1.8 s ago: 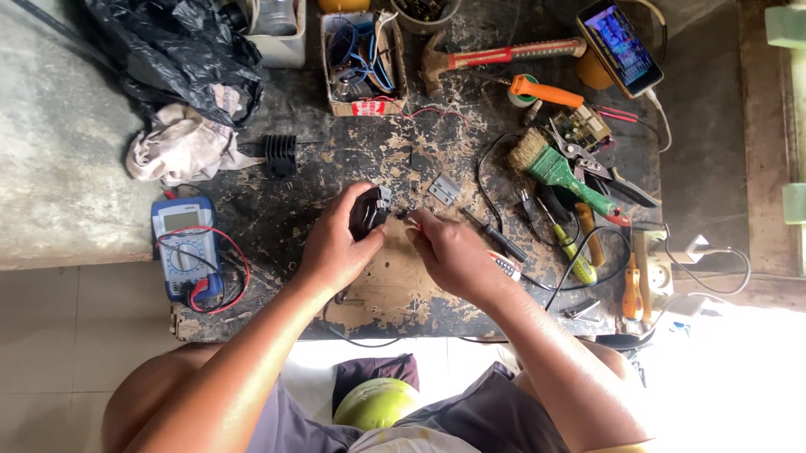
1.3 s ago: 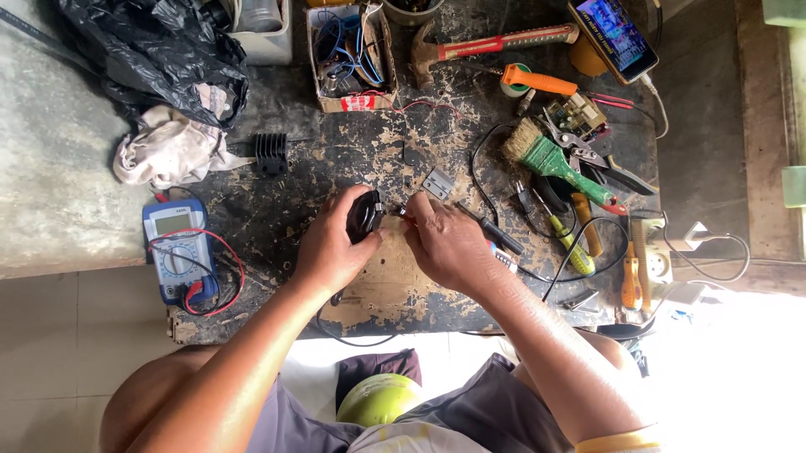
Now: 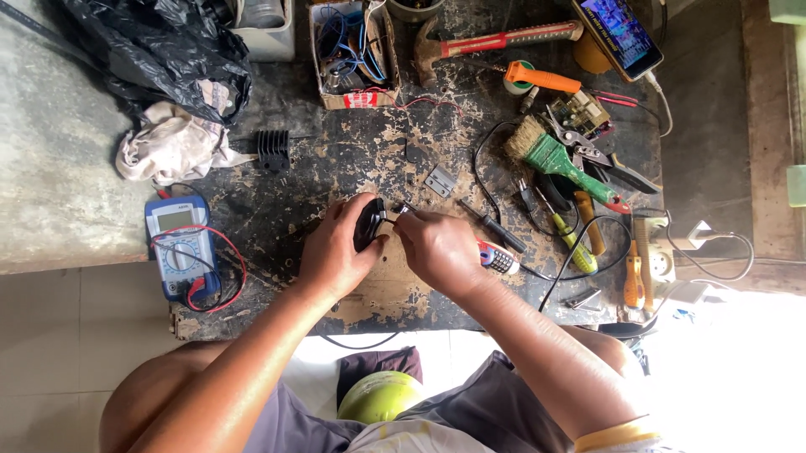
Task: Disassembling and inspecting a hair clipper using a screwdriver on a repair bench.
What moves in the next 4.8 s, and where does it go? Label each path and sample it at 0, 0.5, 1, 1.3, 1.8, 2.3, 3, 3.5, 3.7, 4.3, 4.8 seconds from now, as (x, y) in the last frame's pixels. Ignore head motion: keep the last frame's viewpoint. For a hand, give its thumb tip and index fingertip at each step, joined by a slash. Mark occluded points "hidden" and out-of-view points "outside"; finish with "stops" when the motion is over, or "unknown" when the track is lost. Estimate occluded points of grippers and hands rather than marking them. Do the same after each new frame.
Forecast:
black corded hair clipper: (366, 224) (365, 222) (366, 222) (365, 221) (363, 221) (366, 224) (359, 220) stops
small red screwdriver with blue cap: (435, 238) (438, 227) (433, 233) (432, 238) (433, 237) (402, 224) (401, 216) stops
left hand: (383, 237)/(373, 194) (385, 235)/(371, 191) (387, 235)/(371, 193) (386, 236)/(371, 191) (378, 233)/(366, 190) (382, 240)/(368, 194) (379, 230)/(360, 187) (368, 226)/(349, 187) (373, 231)/(353, 188) stops
right hand: (398, 231)/(400, 231) (406, 223)/(402, 220) (402, 223)/(400, 223) (399, 230)/(399, 221) (400, 224)/(399, 221) (394, 226)/(391, 215) (393, 224)/(390, 213) (390, 215)/(383, 210) (389, 214)/(385, 212) (392, 221)/(390, 212) (393, 222)/(384, 211)

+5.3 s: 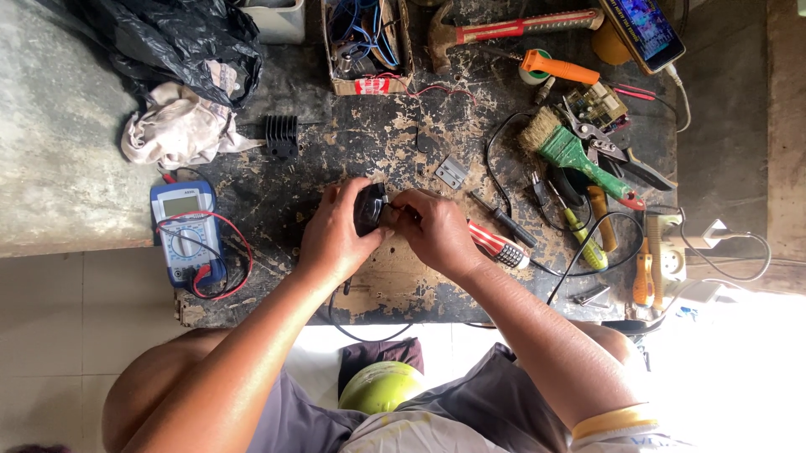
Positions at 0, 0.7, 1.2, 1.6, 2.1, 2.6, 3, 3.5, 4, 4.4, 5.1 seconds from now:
small red screwdriver with blue cap: (407, 211) (407, 212) (405, 212) (405, 213) (410, 209) (412, 211) (410, 208) (452, 223) (416, 205) (419, 207) (414, 213)
left hand: (381, 227)/(365, 178) (383, 228)/(367, 179) (379, 223)/(366, 177) (381, 225)/(368, 177) (391, 231)/(383, 181) (386, 231)/(376, 181) (387, 227)/(372, 179) (379, 219)/(365, 177) (379, 222)/(376, 176) (379, 231)/(382, 185) (381, 226)/(376, 175)
right hand: (399, 215)/(393, 205) (399, 217)/(387, 206) (399, 214)/(391, 204) (398, 214)/(391, 205) (407, 214)/(400, 203) (409, 216)/(403, 205) (405, 214)/(398, 202) (417, 209)/(408, 202) (393, 219)/(395, 189) (395, 220)/(396, 187) (402, 214)/(399, 203)

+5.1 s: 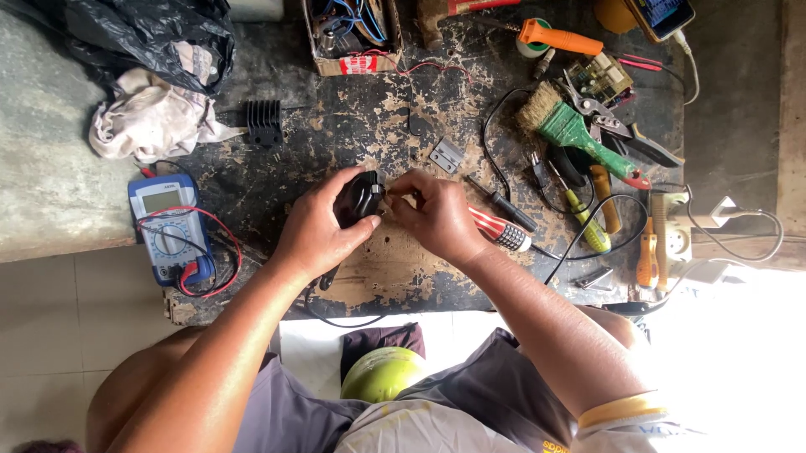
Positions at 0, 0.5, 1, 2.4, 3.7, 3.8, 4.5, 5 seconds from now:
black corded hair clipper: (355, 206) (362, 211) (356, 210) (332, 202) (342, 224) stops
small red screwdriver with blue cap: (408, 200) (406, 203) (404, 206) (419, 213) (401, 199) (401, 198) (403, 206) (399, 204)
left hand: (374, 216)/(366, 161) (382, 223)/(375, 168) (382, 215)/(363, 164) (349, 204)/(348, 161) (354, 196)/(365, 176) (351, 189)/(361, 172) (330, 181)/(362, 195) (344, 192)/(357, 176)
right hand: (396, 202)/(392, 190) (394, 205)/(392, 194) (393, 209)/(387, 199) (388, 202)/(390, 195) (399, 208)/(393, 192) (399, 205)/(394, 187) (408, 217)/(405, 207) (401, 212)/(394, 195)

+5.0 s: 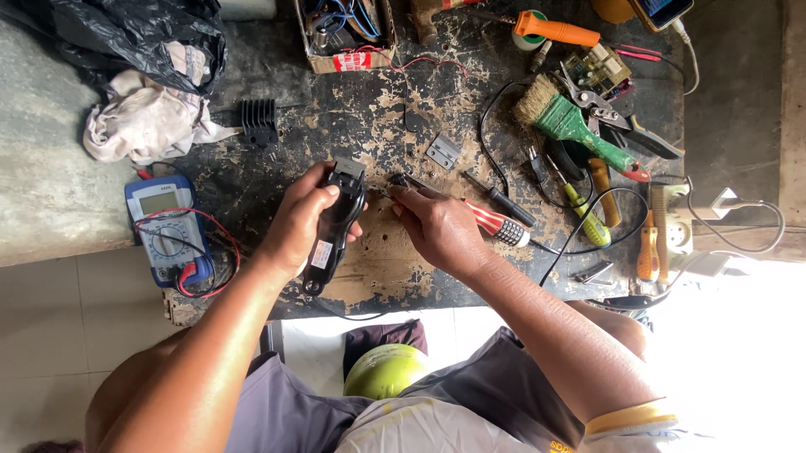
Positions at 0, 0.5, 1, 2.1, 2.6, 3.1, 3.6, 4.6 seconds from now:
black corded hair clipper: (332, 225) (338, 205) (346, 207) (358, 214) (358, 214) (358, 227) (349, 206) (357, 190)
small red screwdriver with blue cap: (395, 201) (425, 212) (429, 215) (416, 193) (419, 193) (418, 192) (404, 223) (393, 231)
left hand: (338, 190)/(352, 173) (355, 209)/(352, 173) (361, 215)/(360, 176) (375, 234)/(369, 186) (379, 238)/(368, 184) (379, 236)/(373, 193) (357, 197)/(342, 155) (359, 210)/(355, 155)
right hand: (397, 209)/(390, 192) (393, 212)/(383, 195) (386, 214)/(384, 204) (381, 206)/(380, 187) (383, 207)/(382, 189) (384, 204)/(381, 181) (361, 237)/(365, 225) (353, 255)/(376, 233)

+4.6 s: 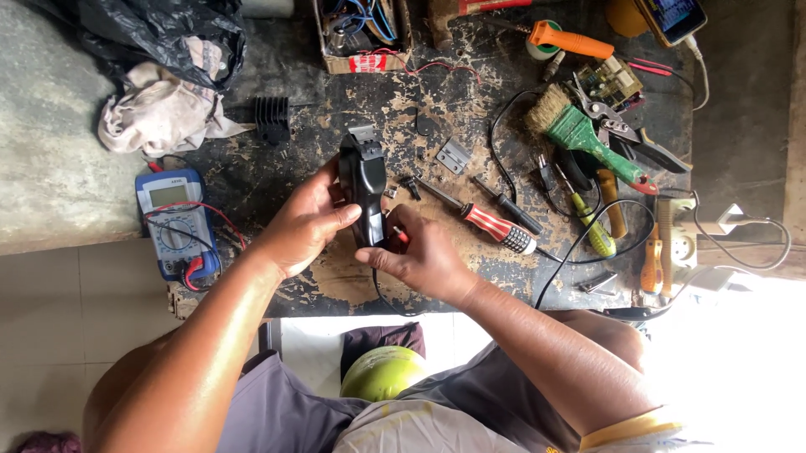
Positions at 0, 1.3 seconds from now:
left hand: (369, 211)/(366, 156) (361, 226)/(342, 137)

